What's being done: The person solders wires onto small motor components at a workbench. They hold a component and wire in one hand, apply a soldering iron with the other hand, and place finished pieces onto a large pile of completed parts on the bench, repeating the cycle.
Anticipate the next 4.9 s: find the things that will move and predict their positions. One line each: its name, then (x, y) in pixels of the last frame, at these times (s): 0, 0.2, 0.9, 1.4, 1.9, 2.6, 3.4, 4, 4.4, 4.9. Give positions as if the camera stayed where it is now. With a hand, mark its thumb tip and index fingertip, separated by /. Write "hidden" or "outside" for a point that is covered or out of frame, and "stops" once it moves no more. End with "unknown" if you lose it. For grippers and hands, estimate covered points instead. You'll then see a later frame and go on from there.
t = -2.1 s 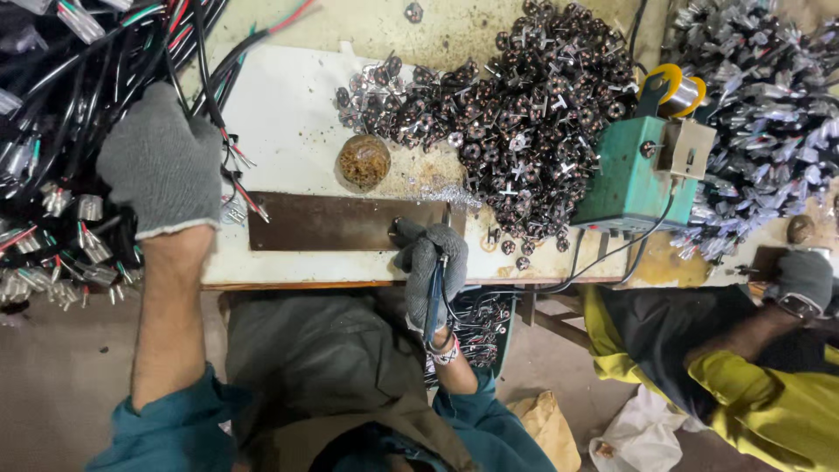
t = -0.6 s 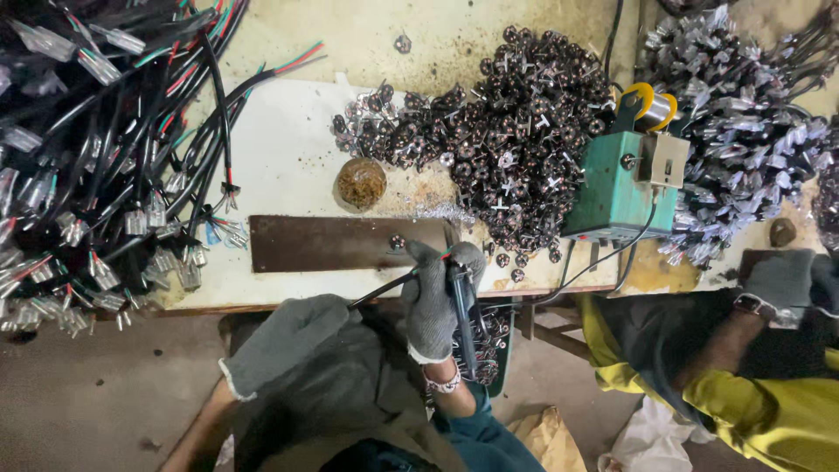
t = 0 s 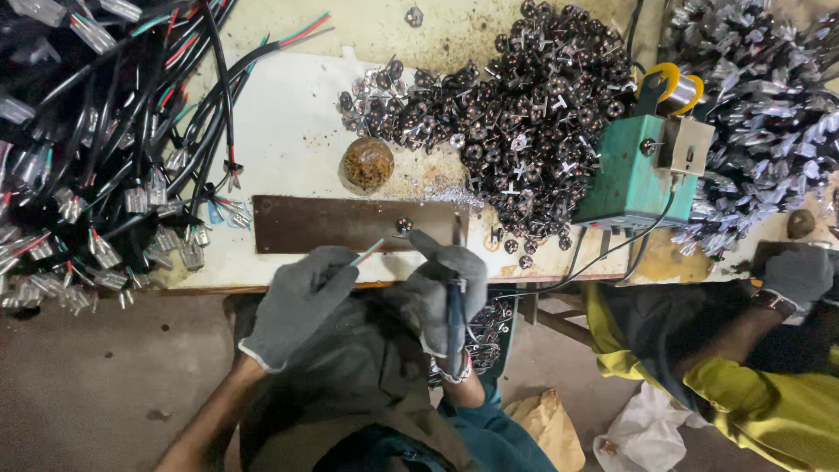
blue-handled soldering iron: (456, 299) (434, 297) (427, 303) (431, 305) (441, 299) (425, 274) (424, 296) (419, 297) (422, 299) (409, 292)
black cable with coloured wire ends: (343, 269) (337, 256) (337, 278) (349, 293) (345, 284) (310, 248) (276, 287) stops
small round metal component: (404, 226) (404, 226) (404, 226) (404, 226) (404, 226) (393, 235) (377, 235) stops
left hand: (350, 278)/(348, 262) (347, 258)/(347, 247) (352, 277)/(351, 269) (364, 291)/(364, 286) (374, 271)/(368, 265) (341, 237)/(334, 231) (370, 250)/(365, 244) (375, 254)/(373, 237) stops
right hand: (426, 288)/(442, 264) (407, 272)/(419, 254) (377, 285)/(415, 257) (382, 286)/(417, 257) (399, 272)/(437, 255) (392, 251)/(416, 233) (401, 284)/(406, 269) (400, 276)/(404, 270) (396, 278)/(403, 269) (387, 268)/(391, 262)

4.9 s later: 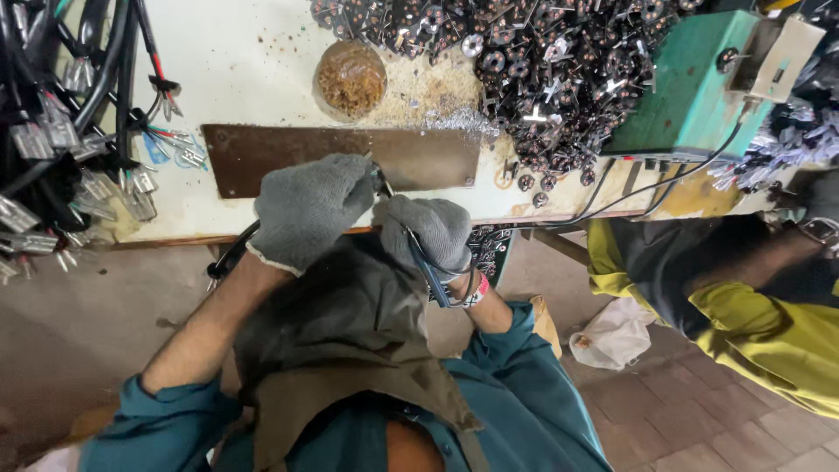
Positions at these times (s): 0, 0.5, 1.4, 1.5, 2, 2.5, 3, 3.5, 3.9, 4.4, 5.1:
blue-handled soldering iron: (413, 241) (493, 240) (432, 228) (430, 227) (429, 218) (473, 260) (422, 220) (416, 234) (423, 223) (420, 213) (418, 214)
black cable with coloured wire ends: (256, 229) (251, 234) (256, 230) (255, 232) (254, 229) (254, 231) (261, 219) (352, 199) (338, 207) (325, 200) (322, 201)
small round metal component: (375, 169) (373, 171) (372, 171) (373, 169) (374, 167) (373, 172) (380, 172) (372, 177) (367, 158) (358, 147) (354, 143)
left hand: (368, 189)/(369, 171) (368, 187)/(365, 175) (370, 184)/(364, 175) (370, 186)/(362, 173) (370, 182)/(360, 172) (367, 182)/(363, 177) (368, 176)/(356, 172) (353, 197)/(364, 184) (365, 210)/(350, 171) (351, 201)/(355, 174) (349, 201)/(351, 175)
right hand: (386, 211)/(391, 206) (460, 226)/(478, 206) (398, 194)/(404, 168) (402, 186)/(404, 165) (400, 185)/(407, 163) (434, 229)/(446, 206) (402, 189)/(404, 173) (369, 217)/(388, 186) (376, 206)/(406, 171) (374, 195)/(405, 164) (371, 191)/(400, 164)

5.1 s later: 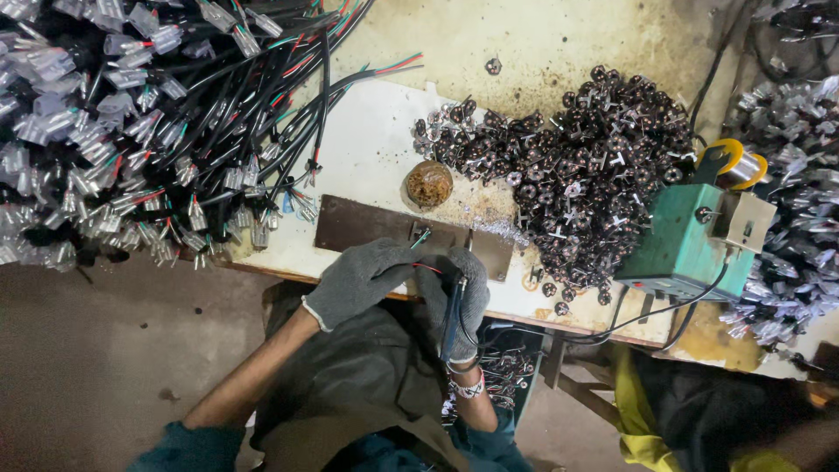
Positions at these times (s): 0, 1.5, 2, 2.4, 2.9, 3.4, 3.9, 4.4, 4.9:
black cable with coloured wire ends: (387, 269) (373, 278) (371, 281) (403, 272) (382, 270) (393, 274) (392, 271) (388, 262) (389, 258)
small round metal component: (421, 232) (428, 234) (427, 235) (431, 246) (423, 250) (427, 251) stops
left hand: (407, 273)/(413, 254) (285, 252)/(285, 225) unknown
right hand: (423, 272)/(450, 256) (430, 272)/(459, 258) (425, 269)/(454, 254) (429, 276)/(459, 260) (420, 280)/(457, 261) (422, 282)/(451, 256) (422, 279)/(458, 254) (428, 272)/(461, 249) (430, 269)/(464, 246)

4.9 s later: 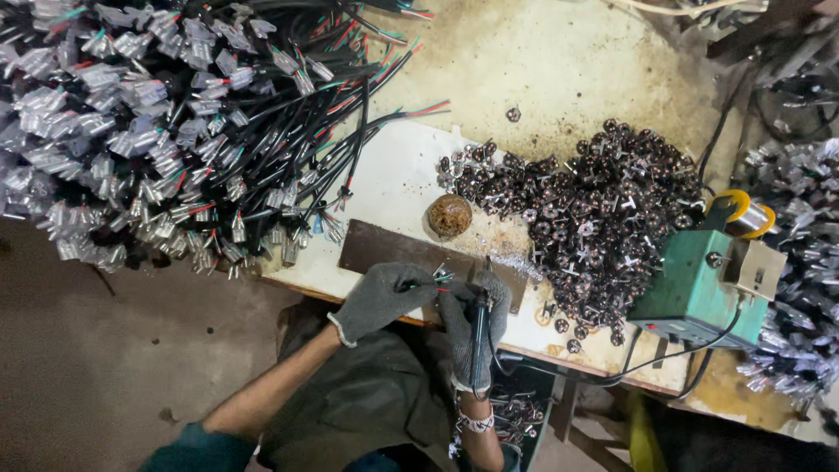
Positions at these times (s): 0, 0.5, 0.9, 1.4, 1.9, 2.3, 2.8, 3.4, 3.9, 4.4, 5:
blue-handled soldering iron: (480, 323) (497, 338) (482, 338) (463, 333) (465, 328) (467, 327) (467, 328) (472, 356) (463, 351) (469, 351) (467, 344)
black cable with coloured wire ends: (406, 285) (390, 214) (397, 254) (429, 289) (444, 303) (424, 286) (423, 287) (426, 287) (434, 284) stops
small round metal component: (444, 274) (402, 177) (417, 222) (426, 246) (435, 269) (442, 286) (441, 286) (441, 287) (443, 281) stops
left hand: (428, 292)/(431, 284) (412, 223)/(409, 217) (415, 260)/(409, 255) (425, 294)/(424, 285) (438, 300)/(440, 293) (433, 289)/(431, 283) (433, 292)/(427, 285) (433, 288)/(429, 282) stops
right hand: (445, 298)/(479, 278) (467, 307)/(498, 297) (460, 304)/(480, 294) (441, 303)/(461, 288) (434, 306)/(463, 283) (437, 302)/(463, 282) (435, 301)/(465, 281) (453, 327)/(459, 319) (448, 324)/(456, 318) (450, 327)/(458, 316) (461, 311)/(456, 322)

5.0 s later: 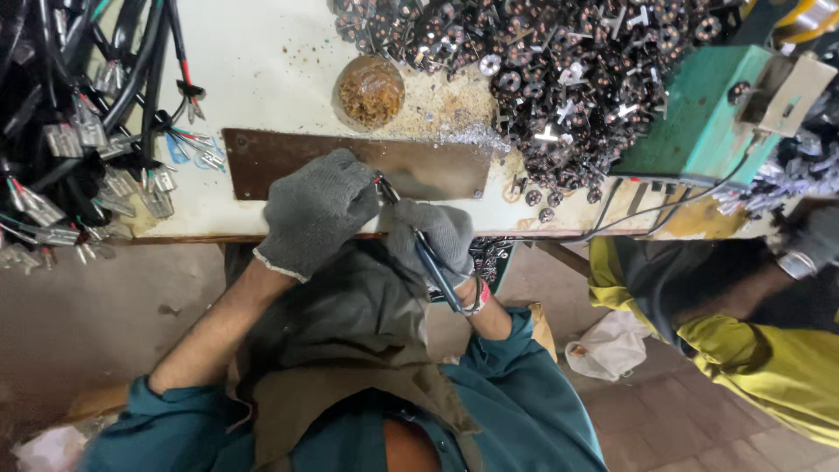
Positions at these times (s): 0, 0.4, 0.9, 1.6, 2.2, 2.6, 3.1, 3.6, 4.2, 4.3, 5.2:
blue-handled soldering iron: (423, 249) (441, 242) (480, 206) (442, 233) (443, 225) (433, 300) (562, 322) (477, 296) (415, 237) (412, 232) (471, 223)
black cable with coloured wire ends: (370, 185) (367, 190) (372, 188) (364, 176) (364, 174) (367, 175) (363, 174) (365, 178) (367, 183) (366, 183) outside
small round metal component: (379, 180) (378, 182) (380, 180) (380, 163) (379, 161) (382, 164) (380, 158) (378, 165) hidden hidden outside
left hand: (373, 190)/(365, 187) (370, 195)/(361, 194) (369, 195)/(366, 187) (372, 180)/(361, 170) (368, 176)/(358, 168) (369, 189)/(361, 179) (369, 176)/(360, 166) (374, 182)/(364, 172) (378, 180)/(372, 172) (375, 184)/(370, 164) unknown
right hand: (410, 212)/(407, 224) (419, 213)/(418, 203) (471, 150)/(484, 140) (423, 195)/(424, 171) (417, 175)/(438, 154) (390, 267)/(430, 223) (599, 263)/(627, 248) (464, 255)/(466, 237) (410, 198)/(403, 178) (411, 197)/(398, 173) (465, 175)/(474, 165)

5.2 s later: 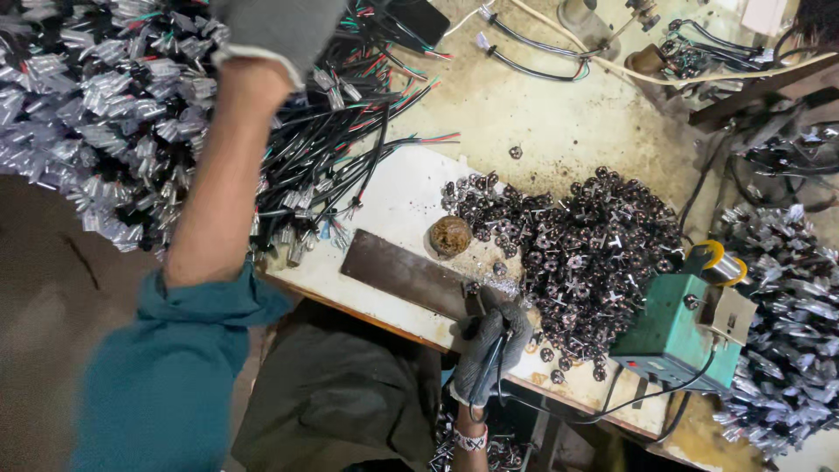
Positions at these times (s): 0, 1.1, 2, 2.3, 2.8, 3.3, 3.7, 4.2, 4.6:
blue-handled soldering iron: (493, 357) (490, 354) (490, 353) (488, 354) (492, 355) (481, 376) (456, 375) (467, 362) (491, 413)
black cable with coloured wire ends: (379, 144) (379, 144) (379, 144) (386, 129) (379, 153) (364, 202) (439, 269) (405, 339) (396, 324)
left hand: (418, 72)/(395, 34) (153, 153)/(136, 119) (383, 113)/(392, 96) (386, 142)/(388, 126) (363, 156)/(363, 132) (342, 228)/(369, 230) (403, 286)/(421, 298) (414, 339)/(410, 338) (401, 324)/(402, 320)
right hand: (496, 315)/(503, 312) (491, 313)/(499, 307) (490, 312)/(497, 307) (490, 311)/(497, 308) (498, 317)/(509, 308) (499, 364)/(507, 329) (494, 348)/(502, 320) (435, 316)/(427, 319) (467, 335)/(465, 334)

